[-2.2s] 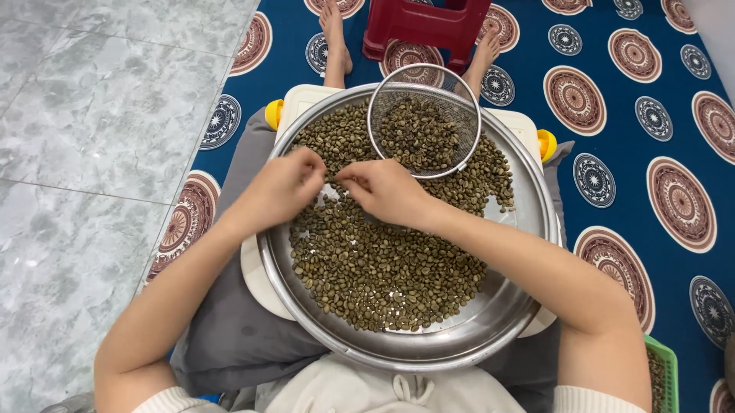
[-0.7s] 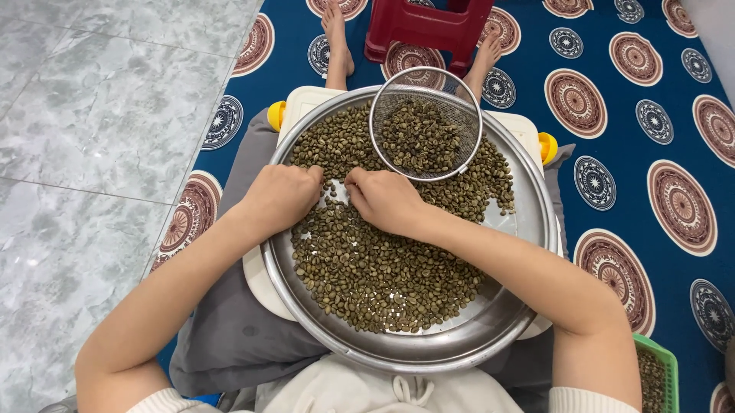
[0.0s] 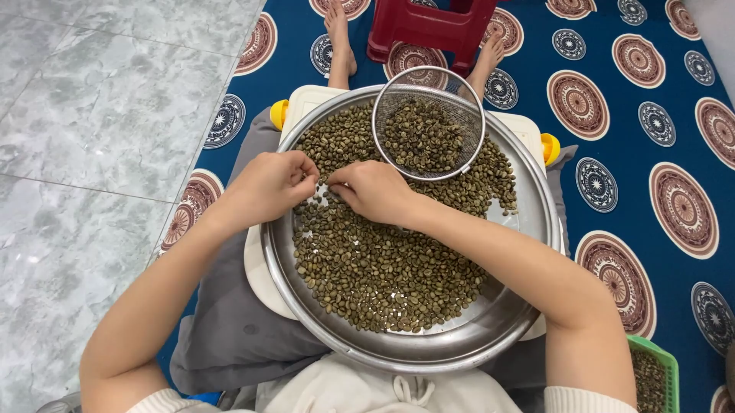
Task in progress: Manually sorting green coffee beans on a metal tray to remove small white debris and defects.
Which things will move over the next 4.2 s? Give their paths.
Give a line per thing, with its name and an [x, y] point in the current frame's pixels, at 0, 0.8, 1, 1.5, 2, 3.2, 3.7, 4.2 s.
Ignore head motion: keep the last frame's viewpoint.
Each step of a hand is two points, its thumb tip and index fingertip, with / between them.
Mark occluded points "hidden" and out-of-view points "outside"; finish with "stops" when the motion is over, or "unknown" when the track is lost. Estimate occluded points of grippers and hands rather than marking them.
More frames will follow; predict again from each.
left hand: [310, 179]/[310, 183] [265, 148]/[263, 152] [288, 194]/[292, 186] [292, 208]/[294, 209] [296, 211]/[296, 211] [281, 187]/[289, 181] [296, 194]/[298, 189] [294, 193]/[289, 192]
right hand: [340, 186]/[331, 183] [328, 181]/[322, 181] [321, 190]/[323, 188] [324, 190]/[317, 191] [324, 187]/[322, 189] [320, 206]/[315, 208] [340, 158]/[333, 162] [326, 187]/[319, 183]

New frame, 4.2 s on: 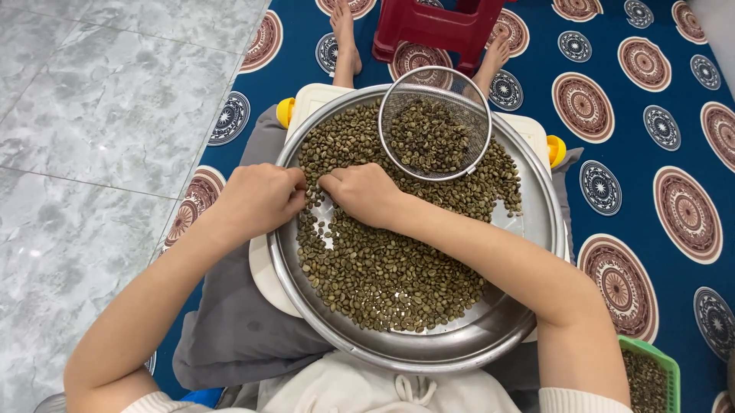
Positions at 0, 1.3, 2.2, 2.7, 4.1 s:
left hand: [300, 191]/[295, 189] [329, 185]/[328, 181] [308, 165]/[318, 181] [296, 180]/[303, 178] [290, 176]/[289, 173]
right hand: [333, 186]/[325, 181] [360, 155]/[353, 165] [375, 206]/[364, 199] [367, 223]/[351, 226] [319, 191]/[314, 193]

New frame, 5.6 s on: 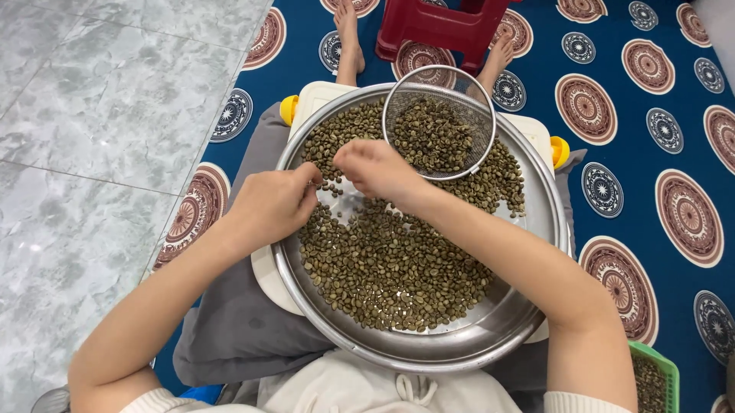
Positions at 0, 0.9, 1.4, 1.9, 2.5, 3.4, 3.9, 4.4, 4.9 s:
left hand: [306, 186]/[312, 186] [326, 213]/[326, 211] [335, 212]/[335, 212] [349, 197]/[354, 212] [402, 204]/[411, 226] [403, 230]/[409, 238] [402, 212]/[409, 213] [420, 210]/[426, 208] [414, 211]/[416, 207]
right hand: [342, 162]/[339, 165] [342, 195]/[341, 192] [445, 176]/[435, 178] [487, 220]/[474, 205] [476, 262]/[463, 258] [458, 232]/[446, 229] [446, 235]/[446, 235] [496, 195]/[488, 187] [469, 219]/[458, 214]

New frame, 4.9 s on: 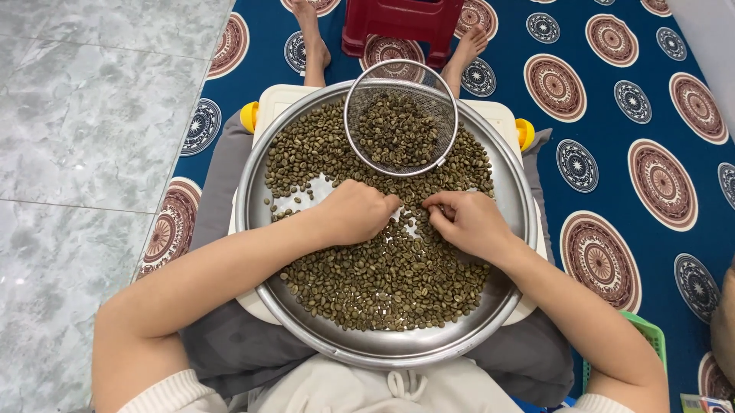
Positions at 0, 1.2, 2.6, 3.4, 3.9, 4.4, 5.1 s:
left hand: [383, 208]/[386, 204] [391, 216]/[393, 212] [395, 226]/[402, 238] [409, 249]/[411, 244] [404, 231]/[394, 240] [412, 238]/[422, 247] [413, 245]/[428, 249]
right hand: [438, 212]/[427, 208] [436, 219]/[427, 215] [426, 230]/[421, 225] [479, 203]/[467, 213] [455, 258]/[449, 253] [465, 249]/[456, 240] [467, 263]/[457, 258]

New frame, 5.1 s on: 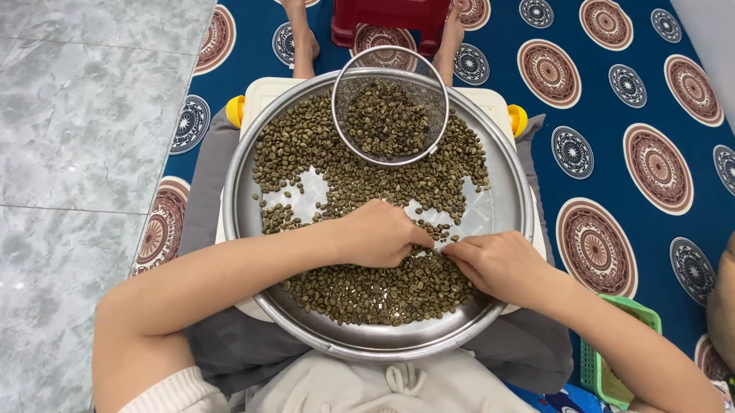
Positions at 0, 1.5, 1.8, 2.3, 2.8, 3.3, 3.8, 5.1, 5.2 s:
left hand: [405, 240]/[421, 243] [423, 231]/[424, 236] [417, 230]/[412, 248] [417, 252]/[419, 252] [414, 215]/[413, 235] [414, 213]/[409, 235] [413, 228]/[423, 227] [420, 215]/[418, 226] [421, 219]/[423, 218]
right hand: [460, 256]/[450, 251] [457, 250]/[444, 246] [440, 255]/[435, 252] [458, 247]/[451, 247] [460, 239]/[448, 237] [451, 246]/[448, 238] [443, 242]/[440, 236] [448, 226]/[443, 220] [449, 226]/[445, 220]

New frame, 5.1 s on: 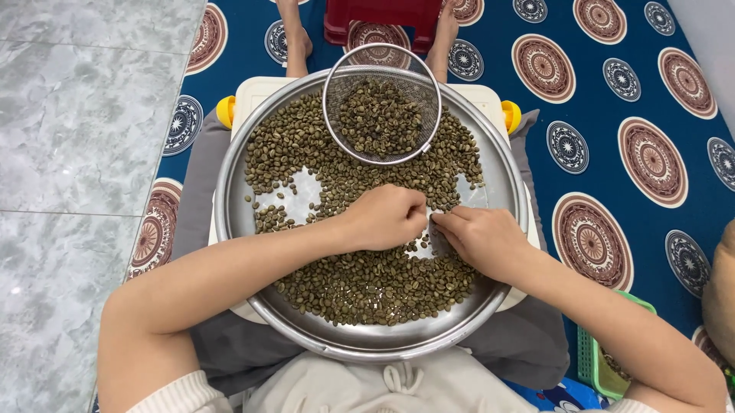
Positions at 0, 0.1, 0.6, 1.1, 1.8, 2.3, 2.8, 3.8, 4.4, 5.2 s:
left hand: [416, 215]/[414, 225] [416, 218]/[419, 217] [418, 225]/[422, 220] [419, 211]/[421, 225] [409, 229]/[408, 226] [412, 226]/[414, 221] [423, 229]/[420, 229] [443, 224]/[441, 243] [447, 240]/[453, 243] [454, 222]/[449, 232]
right hand: [444, 225]/[439, 219] [445, 225]/[440, 219] [446, 224]/[442, 217] [475, 210]/[459, 208] [465, 241]/[457, 236] [456, 239]/[452, 234] [452, 237]/[448, 230] [488, 224]/[473, 221] [477, 247]/[476, 243] [490, 249]/[475, 245]

